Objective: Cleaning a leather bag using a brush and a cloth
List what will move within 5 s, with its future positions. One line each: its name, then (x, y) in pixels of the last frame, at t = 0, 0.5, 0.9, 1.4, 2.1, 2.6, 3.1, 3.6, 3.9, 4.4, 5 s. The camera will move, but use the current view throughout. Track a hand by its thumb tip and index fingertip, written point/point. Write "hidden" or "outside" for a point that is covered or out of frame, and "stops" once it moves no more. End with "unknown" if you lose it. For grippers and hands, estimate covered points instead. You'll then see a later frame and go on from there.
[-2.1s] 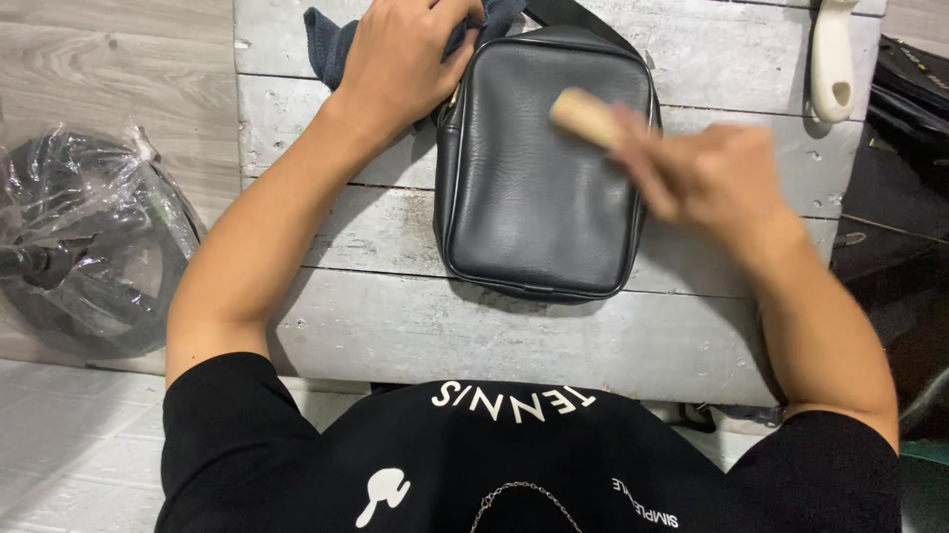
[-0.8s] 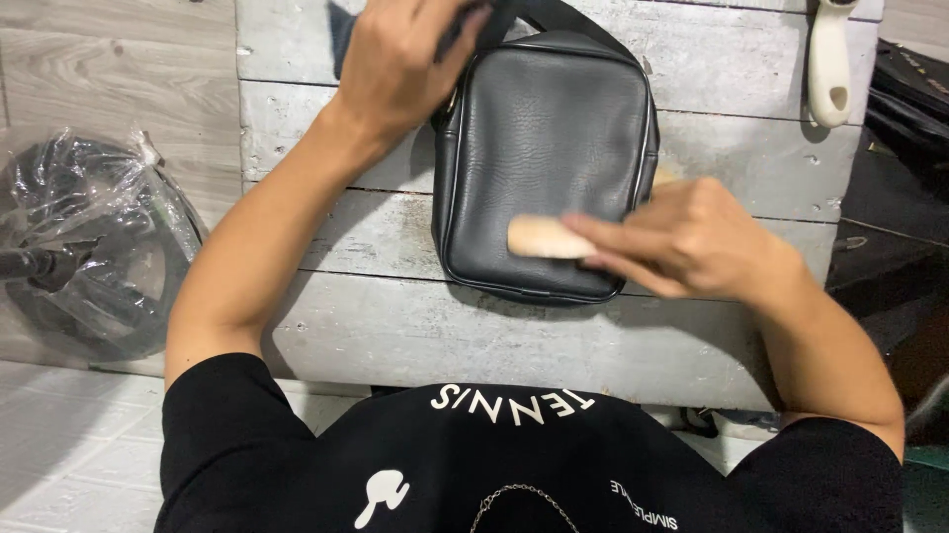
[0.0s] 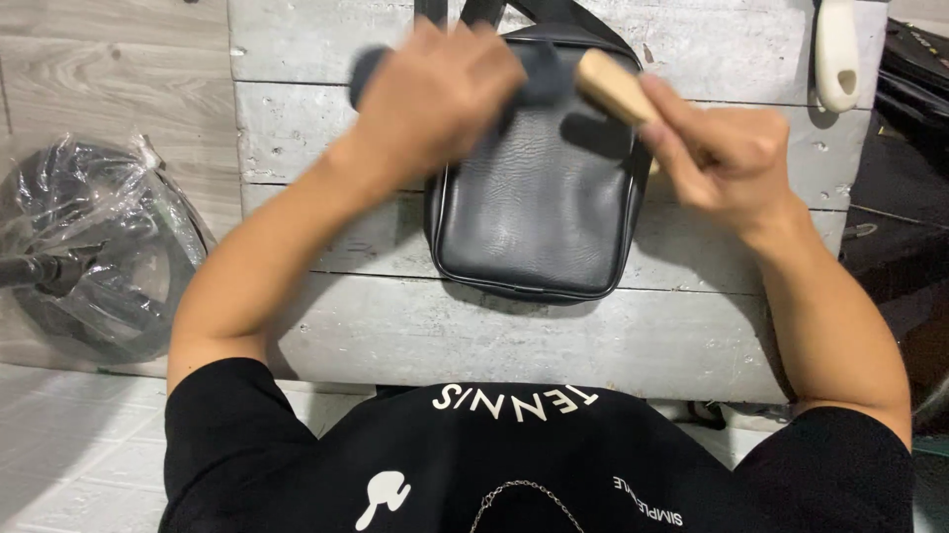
black leather bag: (537, 166) (536, 166) (538, 168) (538, 167) (576, 102) stops
wooden brush: (641, 110) (582, 176) (588, 171) (580, 197) (673, 132) (662, 77) (621, 181) (615, 165) (617, 162) (640, 124) (633, 97)
dark blue cloth: (467, 74) (435, 40) (437, 42) (437, 42) (495, 100) (506, 146) (457, 52) (455, 52) (455, 52) (457, 53) (460, 101)
left hand: (507, 88)/(508, 85) (483, 42)/(482, 29) (485, 41)/(485, 28) (485, 43)/(485, 29) (556, 124)/(563, 127) (555, 164)/(560, 171) (508, 55)/(500, 48) (506, 56)/(499, 48) (505, 54)/(500, 48) (509, 54)/(504, 45) (522, 131)/(529, 142)
right hand: (649, 128)/(648, 89) (593, 206)/(572, 172) (590, 202)/(578, 157) (590, 226)/(582, 174) (691, 168)/(678, 177) (677, 106)/(648, 123) (637, 190)/(665, 204) (614, 190)/(655, 214) (618, 187)/(662, 215) (656, 144)/(664, 152) (642, 112)/(653, 121)

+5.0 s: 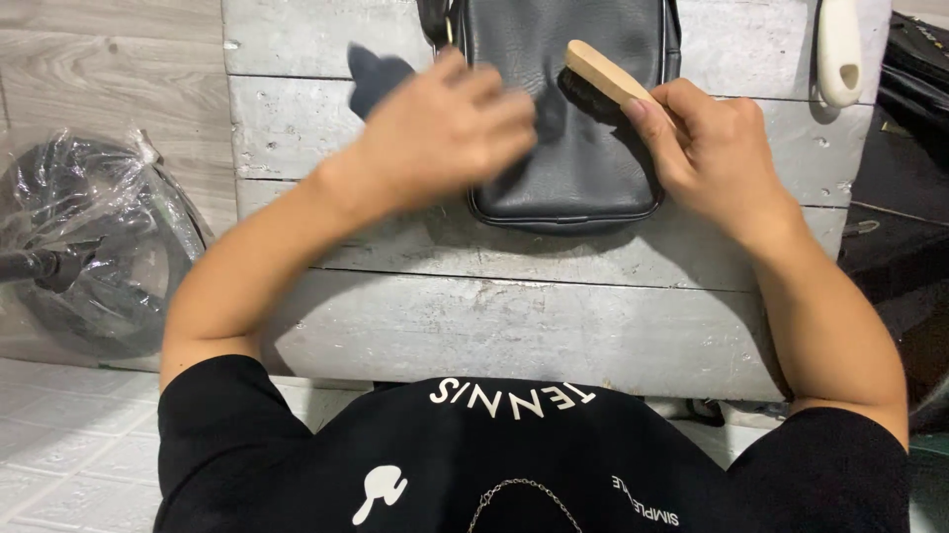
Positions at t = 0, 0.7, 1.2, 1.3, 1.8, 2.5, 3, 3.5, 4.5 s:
wooden brush: (629, 92) (622, 93) (570, 210) (596, 191) (648, 183) (617, 152) (601, 121) (585, 89) (601, 73)
dark blue cloth: (452, 96) (517, 137) (421, 59) (424, 60) (422, 60) (387, 64) (364, 66) stops
left hand: (515, 126)/(523, 137) (577, 162)/(578, 171) (499, 88)/(472, 75) stops
right hand: (638, 107)/(649, 116) (632, 108)/(646, 112) (583, 219)/(643, 236) (606, 204)/(666, 221) (650, 202)/(705, 215) (622, 154)/(681, 174) unknown

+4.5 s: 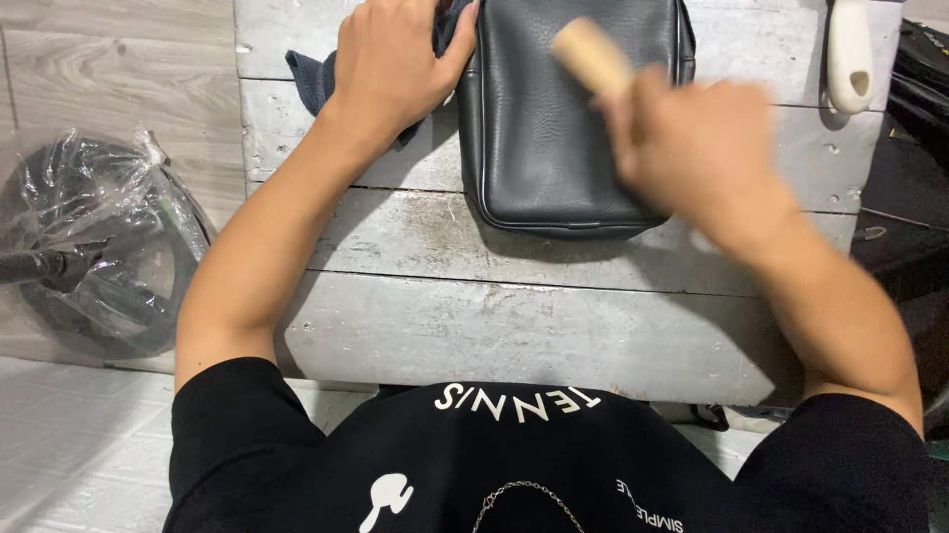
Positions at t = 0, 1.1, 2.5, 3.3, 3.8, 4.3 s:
wooden brush: (612, 81) (678, 123) (620, 154) (758, 35) (684, 91) (678, 84)
dark blue cloth: (378, 67) (380, 66) (374, 68) (520, 154) (529, 88) hidden
left hand: (474, 9)/(437, 12) (471, 10)/(449, 10) (470, 14)/(444, 11) (612, 179)/(620, 163) (620, 160)/(607, 142) unknown
right hand: (602, 105)/(656, 125) (674, 154)/(722, 183) (627, 174)/(679, 194) (746, 80)/(711, 116) (688, 129)/(675, 135) (685, 124)/(675, 139)

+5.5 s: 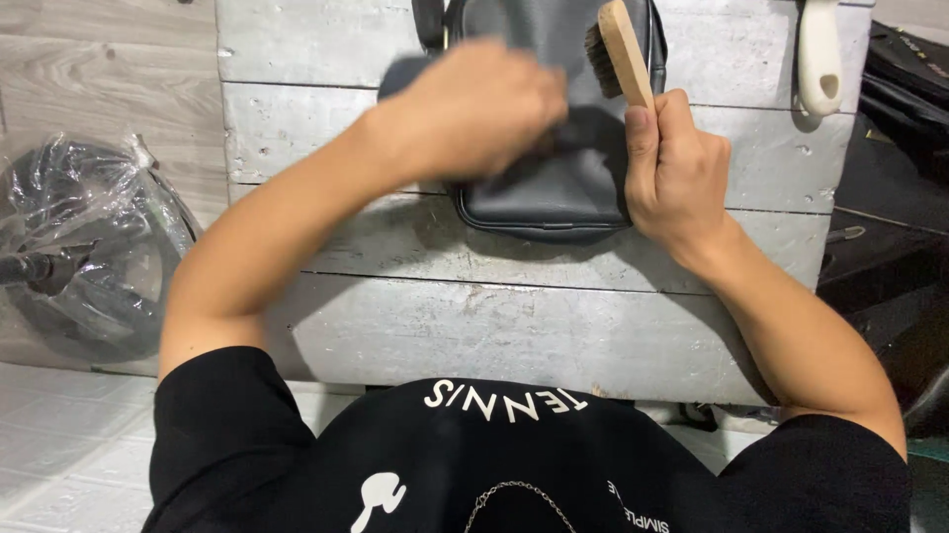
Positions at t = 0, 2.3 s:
wooden brush: (632, 77) (629, 146)
dark blue cloth: (477, 104) (401, 61)
left hand: (529, 122)/(526, 113) (475, 21)/(456, 12)
right hand: (641, 114)/(650, 137) (635, 180)/(632, 116)

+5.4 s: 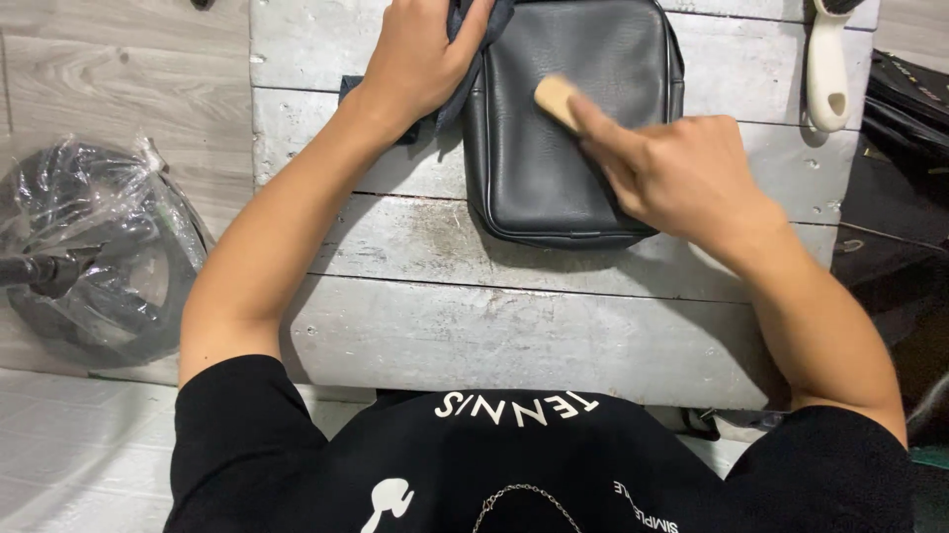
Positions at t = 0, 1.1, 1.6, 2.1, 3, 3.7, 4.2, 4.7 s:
wooden brush: (584, 121) (663, 99) (666, 102) (668, 104) (664, 102) (635, 134) (581, 103) (552, 141)
dark blue cloth: hidden (462, 46) (518, 38) (514, 49) hidden (480, 71) (476, 72) (472, 74)
right hand: (610, 137)/(586, 88) (670, 127)/(689, 72) (668, 125)/(717, 62) (670, 126)/(717, 66) (666, 126)/(705, 68) (640, 165)/(636, 125) (588, 119)/(580, 77) (558, 171)/(550, 112)

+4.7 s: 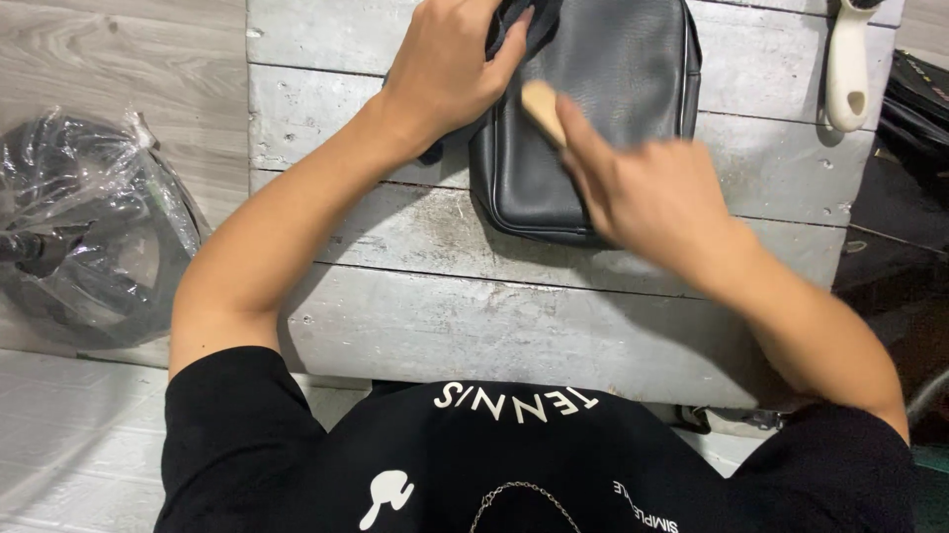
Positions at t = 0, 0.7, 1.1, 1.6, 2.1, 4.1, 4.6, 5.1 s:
wooden brush: (564, 130) (688, 108) (693, 108) (694, 106) (698, 104) (630, 197) (599, 209) (602, 171)
dark blue cloth: (482, 56) (527, 39) (552, 30) (528, 37) hidden hidden hidden hidden
right hand: (569, 162)/(563, 100) (697, 138)/(709, 88) (699, 137)/(709, 90) (700, 135)/(709, 91) (700, 135)/(711, 88) (649, 235)/(623, 180) (628, 219)/(587, 177) (632, 190)/(595, 140)

